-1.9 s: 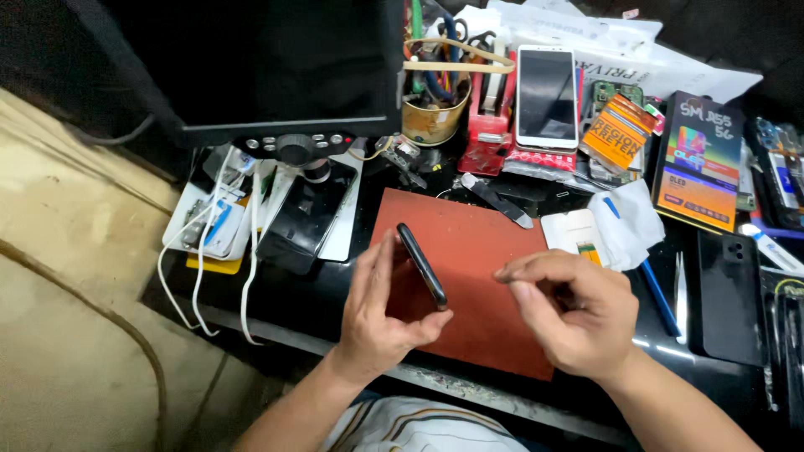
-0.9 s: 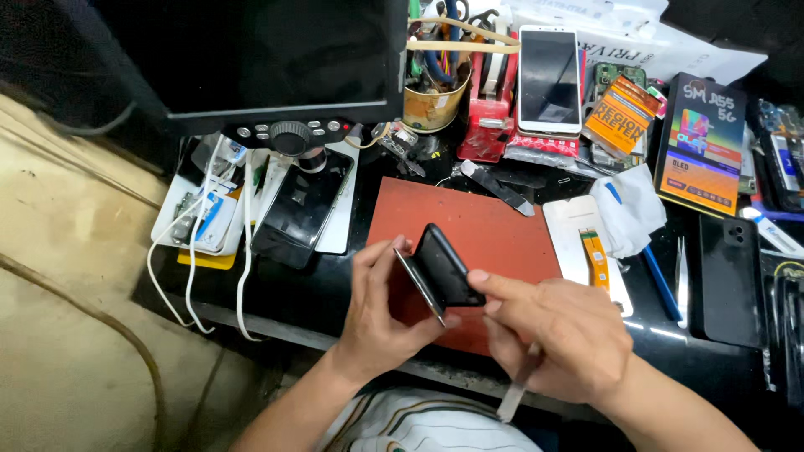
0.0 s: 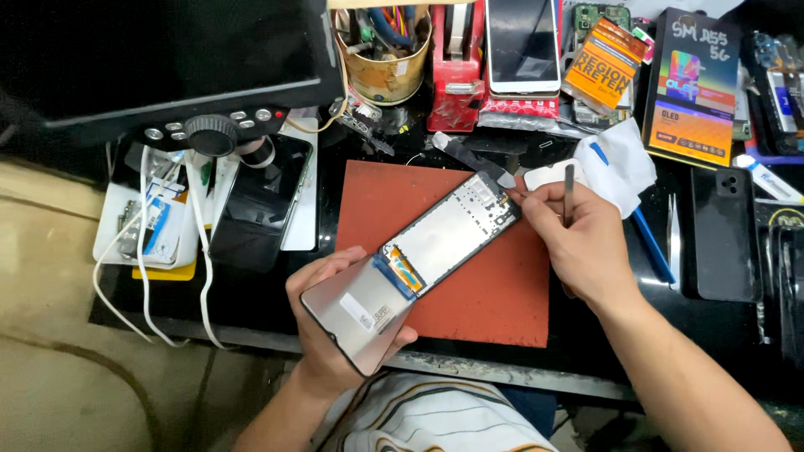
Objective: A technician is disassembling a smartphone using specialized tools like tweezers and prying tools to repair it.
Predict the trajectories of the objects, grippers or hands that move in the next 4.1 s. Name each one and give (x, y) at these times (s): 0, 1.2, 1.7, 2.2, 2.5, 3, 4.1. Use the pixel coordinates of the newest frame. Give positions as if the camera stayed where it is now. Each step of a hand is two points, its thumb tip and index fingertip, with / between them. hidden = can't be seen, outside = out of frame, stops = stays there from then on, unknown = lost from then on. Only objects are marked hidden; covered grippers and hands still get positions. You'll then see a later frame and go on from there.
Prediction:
black smartphone body with exposed metal midframe: (451, 235) (448, 235) (448, 235) (448, 233) (451, 232) (449, 233) (459, 218)
phone display panel with silver back: (359, 313) (333, 326) (338, 322) (337, 320) (338, 318) (358, 310) (364, 310)
long metal tweezers: (568, 197) (569, 209) (568, 210) (568, 208) (568, 208) (553, 207) (524, 195)
left hand: (413, 334)/(334, 264) (348, 378)/(269, 306) (341, 369)/(253, 304) (329, 367)/(250, 306) (326, 363)/(249, 307) (379, 345)/(365, 280) (486, 233)/(484, 178)

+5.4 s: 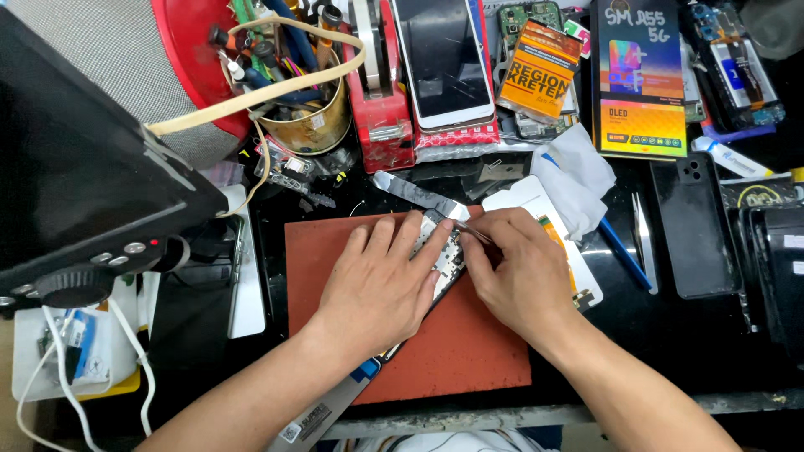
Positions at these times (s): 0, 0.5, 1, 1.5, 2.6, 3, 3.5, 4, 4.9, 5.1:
long metal tweezers: (481, 237) (480, 234) (482, 235) (490, 235) (539, 214) (541, 254) (530, 273) (531, 271) (553, 287) (538, 280)
left hand: (435, 274)/(448, 219) (438, 274)/(441, 217) (437, 274)/(440, 217) (428, 237)/(443, 215) (451, 308)/(425, 228) (447, 308)/(435, 233) (452, 311)/(431, 226) (452, 315)/(431, 225) (442, 307)/(429, 223) (449, 310)/(435, 231)
right hand: (471, 237)/(468, 230) (470, 235)/(468, 235) (471, 233)/(470, 234) (478, 228)/(482, 233) (502, 225)/(501, 215) (493, 250)/(495, 244) (485, 264)/(487, 255) (488, 259)/(487, 252) (513, 269)/(514, 258) (512, 275)/(515, 263)

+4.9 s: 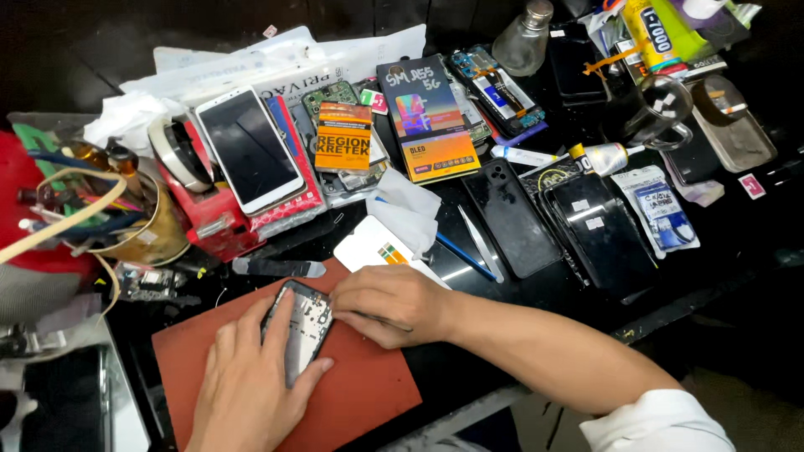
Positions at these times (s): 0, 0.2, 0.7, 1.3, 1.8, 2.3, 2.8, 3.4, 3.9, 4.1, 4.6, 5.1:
black smartphone body with exposed metal midframe: (284, 352) (281, 354) (273, 363) (275, 353) (274, 354) (273, 355) (265, 357) (240, 366) (272, 352) stops
long metal tweezers: (374, 319) (359, 318) (368, 308) (361, 309) (360, 310) (359, 317) (360, 330) (368, 357) (354, 337) stops
left hand: (325, 364)/(288, 294) (327, 366)/(287, 300) (325, 364)/(287, 298) (327, 359)/(288, 294) (325, 359)/(286, 294) (325, 359)/(287, 295) (318, 346)/(279, 306) (279, 337)/(288, 321) (319, 346)/(289, 310) stops
right hand: (337, 315)/(331, 306) (337, 321)/(334, 311) (330, 306)/(325, 305) (325, 306)/(318, 309) (322, 309)/(316, 311) (328, 308)/(325, 316) (330, 326)/(324, 323) (348, 358)/(344, 352) (326, 327)/(329, 324) stops

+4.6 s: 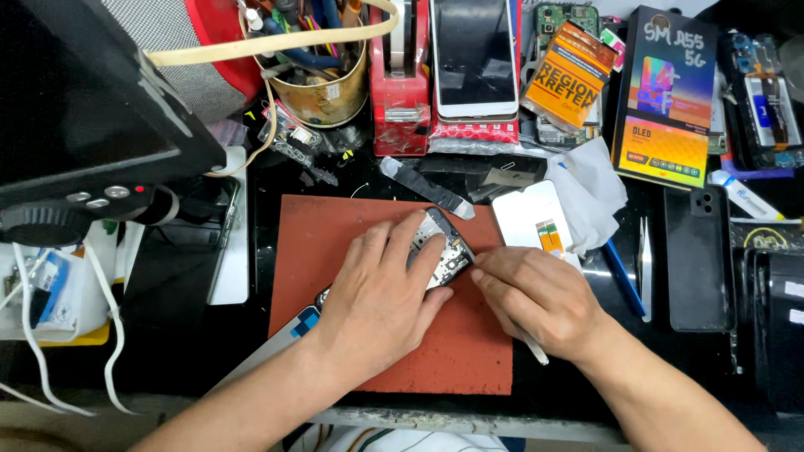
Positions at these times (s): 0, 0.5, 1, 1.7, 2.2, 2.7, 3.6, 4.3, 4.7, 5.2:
long metal tweezers: (509, 310) (506, 309) (507, 310) (534, 289) (533, 285) (531, 286) (536, 276) stops
left hand: (445, 291)/(440, 240) (446, 291)/(441, 239) (445, 293)/(452, 232) (451, 291)/(455, 228) (452, 295)/(449, 229) (459, 302)/(456, 237) (447, 297)/(437, 240) (448, 297)/(438, 238) (448, 297)/(438, 238) (450, 299)/(427, 226)
right hand: (480, 283)/(482, 277) (482, 279)/(481, 274) (485, 283)/(479, 274) (500, 262)/(505, 262) (498, 260)/(499, 255) (499, 264)/(497, 258) (494, 267)/(498, 255) (487, 266)/(490, 258) stops

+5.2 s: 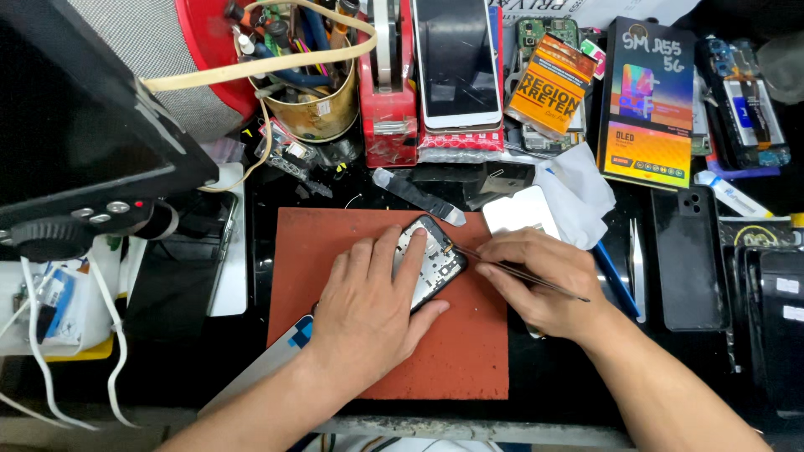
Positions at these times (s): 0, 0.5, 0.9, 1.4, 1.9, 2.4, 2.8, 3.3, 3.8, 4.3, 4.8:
long metal tweezers: (521, 275) (523, 278) (531, 297) (535, 303) (533, 300) (533, 298) (522, 282) stops
right hand: (481, 270)/(481, 259) (480, 272)/(484, 263) (485, 283)/(490, 278) (488, 287)/(494, 281) (486, 283)/(493, 280) (487, 284)/(493, 277) (481, 274)/(484, 266) stops

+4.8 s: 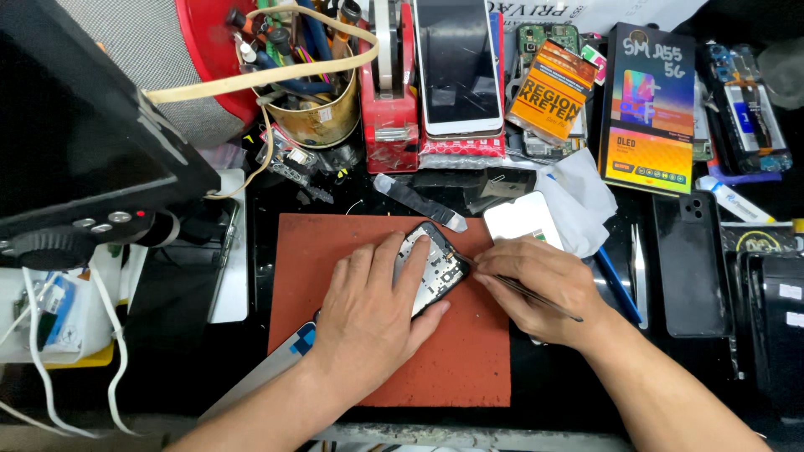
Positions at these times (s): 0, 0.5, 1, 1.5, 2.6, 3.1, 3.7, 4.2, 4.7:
left hand: (445, 303)/(422, 240) (445, 304)/(422, 241) (441, 305)/(437, 250) (445, 307)/(445, 249) (445, 305)/(439, 252) (445, 306)/(438, 253) (446, 306)/(438, 253) (446, 306)/(437, 252) (446, 308)/(446, 250)

